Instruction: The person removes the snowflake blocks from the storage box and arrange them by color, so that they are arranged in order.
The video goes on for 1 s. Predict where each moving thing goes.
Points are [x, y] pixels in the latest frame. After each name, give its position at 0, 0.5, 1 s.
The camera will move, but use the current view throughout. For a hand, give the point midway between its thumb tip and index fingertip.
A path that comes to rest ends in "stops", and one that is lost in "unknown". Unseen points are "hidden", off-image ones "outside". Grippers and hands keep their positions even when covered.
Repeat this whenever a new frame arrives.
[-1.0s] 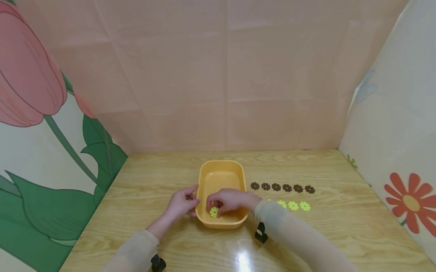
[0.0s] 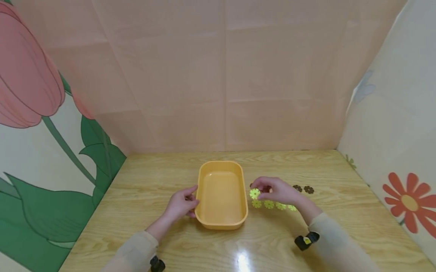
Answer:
yellow-green snowflake block: [255, 194] [295, 196] [315, 204]
right hand: [262, 194] [303, 196] [322, 203]

